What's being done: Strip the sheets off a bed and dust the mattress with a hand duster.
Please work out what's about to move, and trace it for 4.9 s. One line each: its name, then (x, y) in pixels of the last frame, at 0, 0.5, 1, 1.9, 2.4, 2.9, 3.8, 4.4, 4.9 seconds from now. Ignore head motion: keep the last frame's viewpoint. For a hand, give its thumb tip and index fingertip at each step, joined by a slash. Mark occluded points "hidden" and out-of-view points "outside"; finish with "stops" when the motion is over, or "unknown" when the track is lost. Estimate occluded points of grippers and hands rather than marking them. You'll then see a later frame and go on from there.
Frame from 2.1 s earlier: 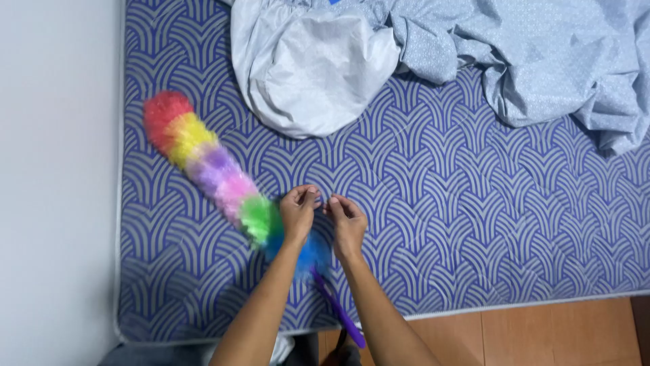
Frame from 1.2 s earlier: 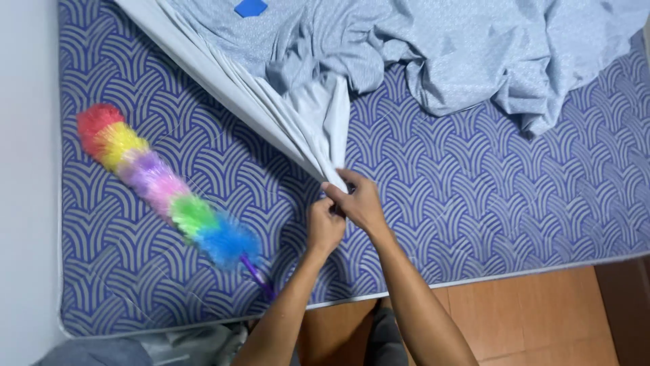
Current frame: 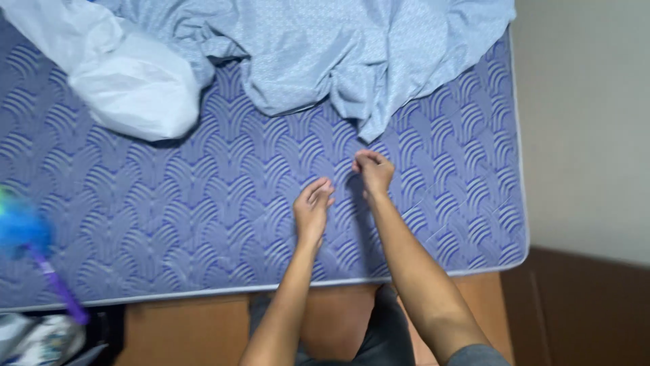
light blue fitted sheet: (284, 46) (346, 59) (398, 59) (516, 3) (497, 8) outside outside outside outside
left hand: (325, 190)/(324, 181) (375, 174)/(373, 169) (435, 140)/(420, 135) (550, 94)/(534, 89) (557, 69)/(540, 70) outside outside outside outside
right hand: (359, 150)/(358, 149) (370, 130)/(371, 136) (441, 158)/(435, 156) (595, 88)/(585, 71) (581, 59)/(571, 53) outside outside outside outside

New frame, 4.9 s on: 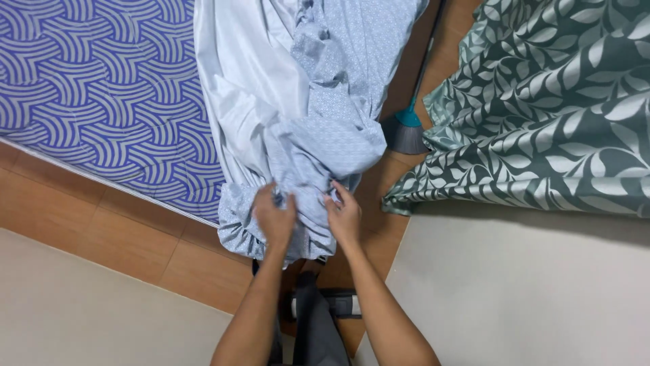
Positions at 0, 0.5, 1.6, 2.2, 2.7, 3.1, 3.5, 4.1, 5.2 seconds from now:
light blue fitted sheet: (305, 102) (333, 87) (335, 64) (275, 23) (275, 23) (275, 23) (275, 23) outside outside
left hand: (295, 194)/(268, 184) (338, 200)/(336, 195) (308, 178)/(303, 166) (446, 104)/(441, 99) outside outside outside outside outside
right hand: (325, 195)/(333, 180) (353, 204)/(356, 196) (316, 201)/(317, 182) (476, 98)/(469, 95) outside outside outside outside outside

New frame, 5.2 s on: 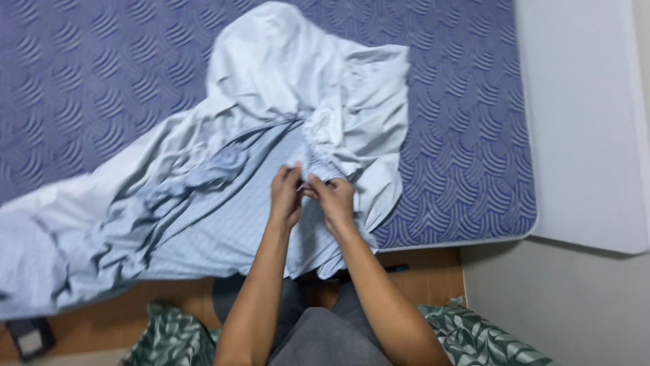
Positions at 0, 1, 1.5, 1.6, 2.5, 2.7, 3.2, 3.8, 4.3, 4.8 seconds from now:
light blue fitted sheet: (249, 178) (114, 218) outside outside (13, 233) (17, 238) (34, 219) (70, 186) (45, 190) (72, 231)
left hand: (297, 166)/(299, 170) (197, 219)/(191, 212) outside outside (138, 220)/(141, 213) (154, 229)/(158, 219) (133, 237)/(122, 230) (160, 192)/(143, 175) (126, 198)/(133, 190) (145, 255)/(149, 247)
right hand: (310, 178)/(310, 184) (224, 196)/(225, 195) (24, 242)/(30, 233) (46, 239)/(54, 230) (194, 203)/(196, 200) (190, 214)/(193, 208) (179, 234)/(168, 219) (216, 138)/(216, 133) (144, 208)/(139, 197) (172, 223)/(174, 219)

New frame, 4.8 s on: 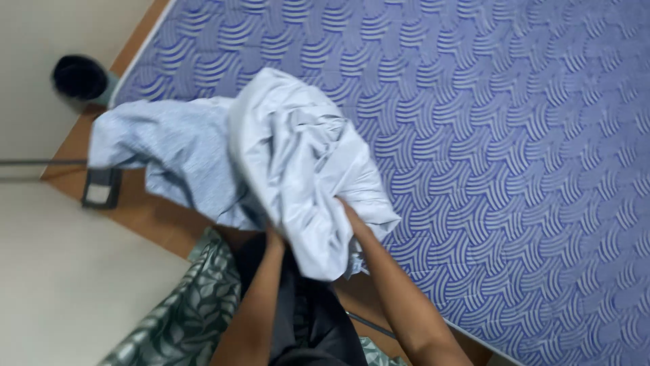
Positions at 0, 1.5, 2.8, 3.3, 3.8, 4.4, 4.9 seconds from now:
light blue fitted sheet: (269, 168) (57, 1) hidden hidden hidden hidden hidden
left hand: (274, 208)/(275, 200) outside outside outside outside outside outside
right hand: (331, 205)/(329, 199) outside outside outside outside outside outside

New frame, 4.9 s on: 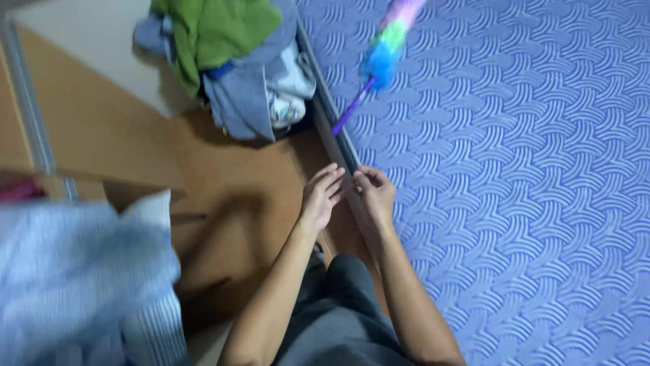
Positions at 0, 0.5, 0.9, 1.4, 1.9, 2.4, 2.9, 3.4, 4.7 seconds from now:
rainbow duster with purple handle: (398, 22) (398, 22) (405, 0) (447, 76) (424, 65) (407, 45) (486, 107) (560, 224) outside
left hand: (332, 173)/(335, 165) (351, 61)/(355, 61) (337, 48)/(340, 53) (328, 61)/(331, 66) (357, 83)/(361, 88) (374, 91)/(377, 96) (409, 128)/(407, 134) (425, 144)/(423, 148) (475, 147)/(472, 153)
right hand: (359, 172)/(359, 168) (367, 69)/(367, 70) (361, 78)/(365, 81) (374, 120)/(378, 127) (378, 128)/(382, 135) (374, 117)/(384, 118) (405, 150)/(408, 154) (458, 202)/(469, 213) (532, 213)/(541, 226)

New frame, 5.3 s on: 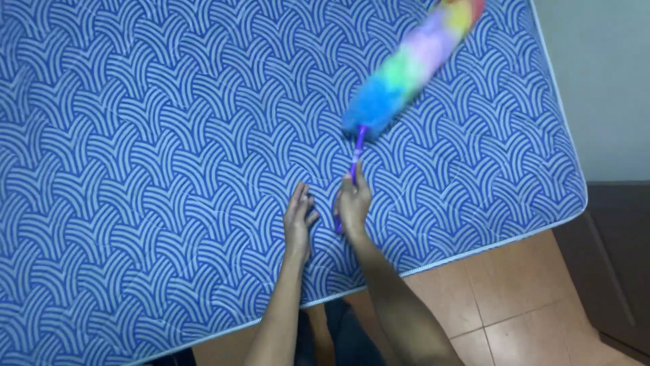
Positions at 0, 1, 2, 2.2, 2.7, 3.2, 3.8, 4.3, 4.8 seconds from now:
rainbow duster with purple handle: (418, 59) (235, 160) (479, 173) (620, 212) (454, 167) (423, 129) outside outside outside
left hand: (302, 197)/(301, 184) (309, 235)/(299, 215) (370, 315)/(369, 299) (387, 315)/(386, 297) (387, 306)/(387, 289) (312, 306)/(314, 285) outside outside outside
right hand: (347, 176)/(359, 159) (324, 266)/(326, 246) (480, 293)/(485, 272) (513, 282)/(529, 265) (468, 280)/(470, 266) (392, 251)/(402, 231) outside/(86, 354) outside (73, 360)/(53, 345)

